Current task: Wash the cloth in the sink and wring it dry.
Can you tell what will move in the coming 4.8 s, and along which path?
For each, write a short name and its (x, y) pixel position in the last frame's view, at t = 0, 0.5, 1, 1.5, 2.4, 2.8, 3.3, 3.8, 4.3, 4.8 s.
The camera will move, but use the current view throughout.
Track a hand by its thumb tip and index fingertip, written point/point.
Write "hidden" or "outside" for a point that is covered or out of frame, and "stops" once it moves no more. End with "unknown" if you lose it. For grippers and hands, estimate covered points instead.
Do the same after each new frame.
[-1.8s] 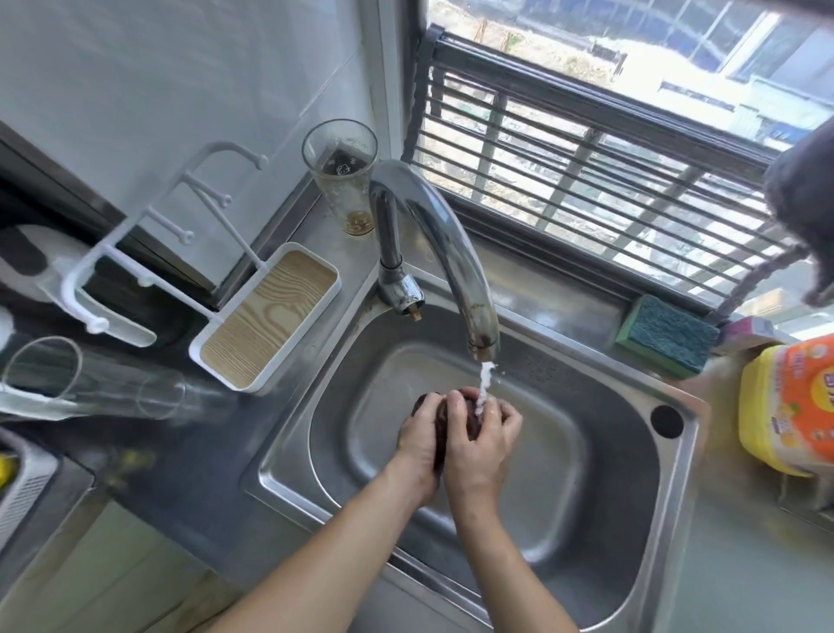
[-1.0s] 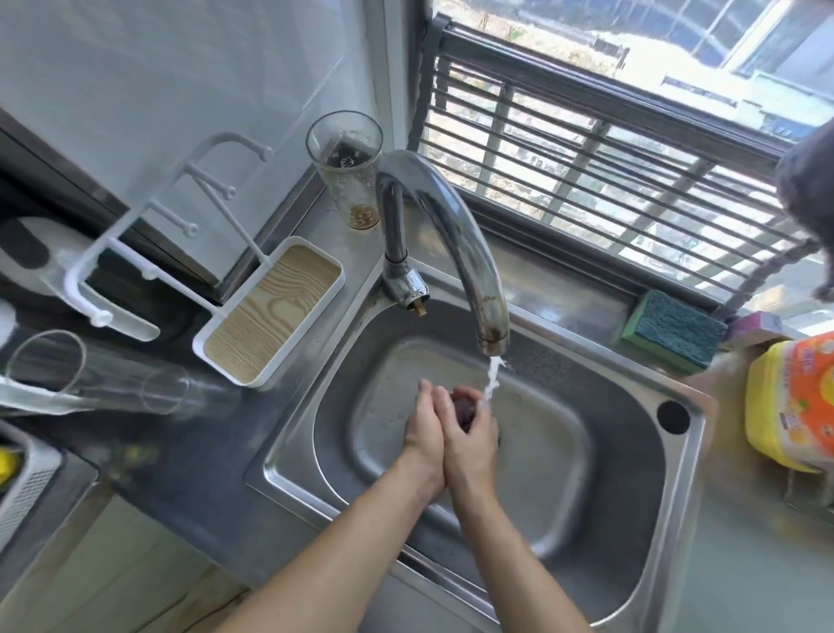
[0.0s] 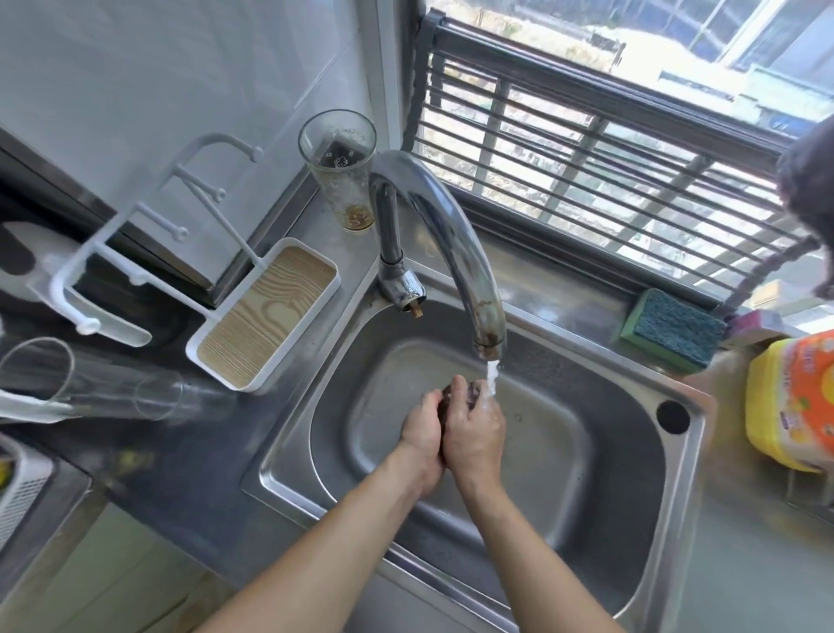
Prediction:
dark brown cloth: (447, 407) (460, 409) (461, 427) (473, 405) (461, 409) (471, 415) (469, 417) (469, 419) (481, 423) (455, 424)
left hand: (443, 396)/(471, 402) (437, 386)/(439, 391) (454, 393)/(474, 412) (466, 371)/(471, 381) (417, 293)/(440, 317) (416, 295)/(438, 314) (417, 298)/(452, 324) (454, 453)/(472, 379) (452, 422)/(450, 411) (439, 452)/(460, 400)
right hand: (460, 376)/(457, 399) (494, 381)/(477, 385) (489, 373)/(471, 404) (481, 368)/(455, 368) (458, 384)/(466, 395) (452, 401)/(468, 403) (467, 416)/(469, 396) (485, 379)/(465, 372) (527, 423)/(517, 394) (470, 444)/(464, 408)

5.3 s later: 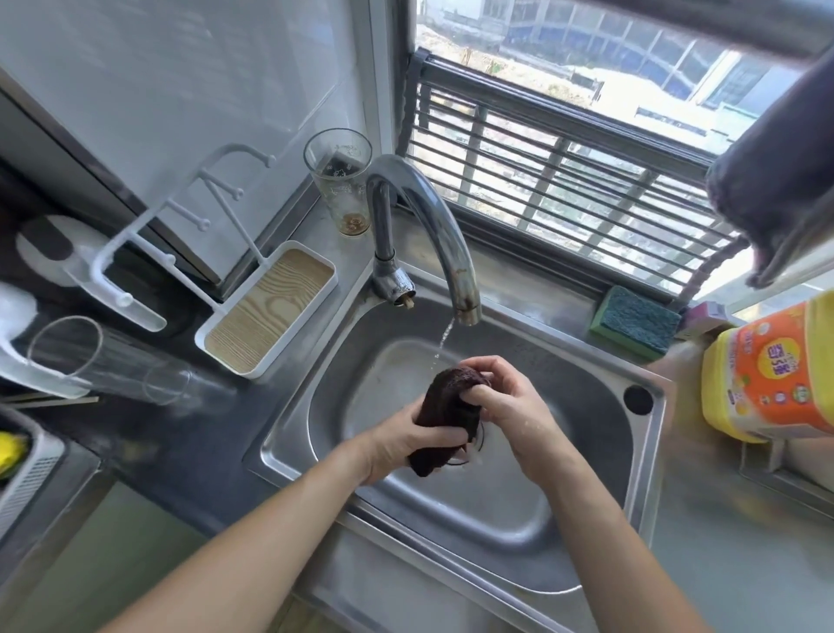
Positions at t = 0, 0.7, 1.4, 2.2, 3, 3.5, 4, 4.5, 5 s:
dark brown cloth: (447, 412) (469, 443) (458, 431) (475, 426) (455, 411) stops
left hand: (467, 436)/(472, 410) (470, 412)/(474, 400) (459, 441)/(451, 446) (451, 396)/(462, 390) (451, 428)/(445, 435) (450, 437)/(440, 425) (441, 385)/(459, 373) (440, 427)/(427, 432) (431, 428)/(430, 403)
right hand: (466, 397)/(457, 375) (450, 405)/(414, 428) (467, 430)/(464, 423) (461, 396)/(433, 425) (461, 401)/(460, 395) (459, 406)/(467, 393) (432, 432)/(431, 441) (460, 400)/(464, 397) (460, 424)/(474, 402)

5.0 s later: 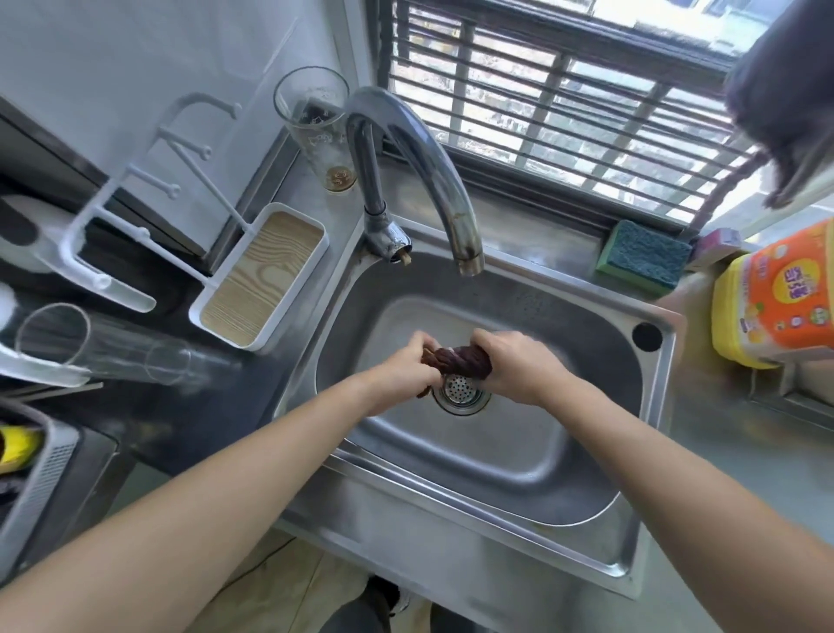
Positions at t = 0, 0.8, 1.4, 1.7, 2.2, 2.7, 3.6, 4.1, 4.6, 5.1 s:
dark brown cloth: (459, 362) (466, 338) (459, 353) (446, 336) (461, 349) (469, 356) (474, 370) (473, 366) (463, 349) (475, 364)
left hand: (440, 383)/(437, 358) (430, 378)/(398, 372) (465, 342)/(465, 324) (464, 346)/(459, 336) (431, 331)/(440, 322) (399, 330)/(393, 335) (409, 307)/(398, 293) (398, 334)/(392, 340) (467, 327)/(461, 344) (468, 309)/(476, 319)
right hand: (468, 376)/(481, 353) (475, 335)/(465, 335) (451, 326)/(471, 293) (462, 326)/(464, 331) (498, 304)/(487, 333) (554, 309)/(539, 328) (577, 351)/(578, 336) (557, 353)/(564, 368) (455, 399)/(422, 370) (492, 366)/(489, 359)

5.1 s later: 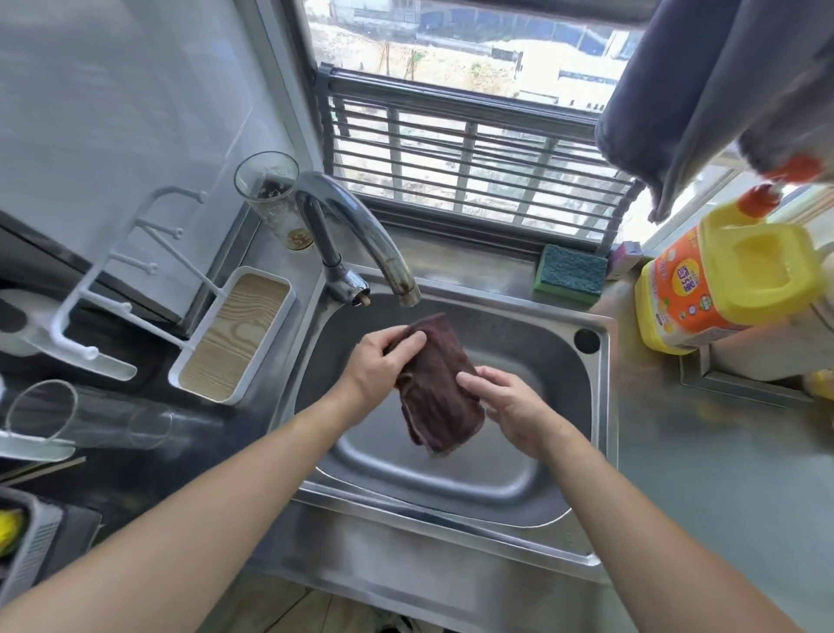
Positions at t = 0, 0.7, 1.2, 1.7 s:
dark brown cloth: (438, 384) (600, 392) (677, 423) (699, 423)
left hand: (424, 336)/(432, 344) (587, 403)/(578, 370) (648, 470)/(663, 417) (677, 451)/(686, 396)
right hand: (452, 383)/(451, 378) (632, 380)/(635, 356) (673, 462)/(677, 422) (711, 442)/(704, 412)

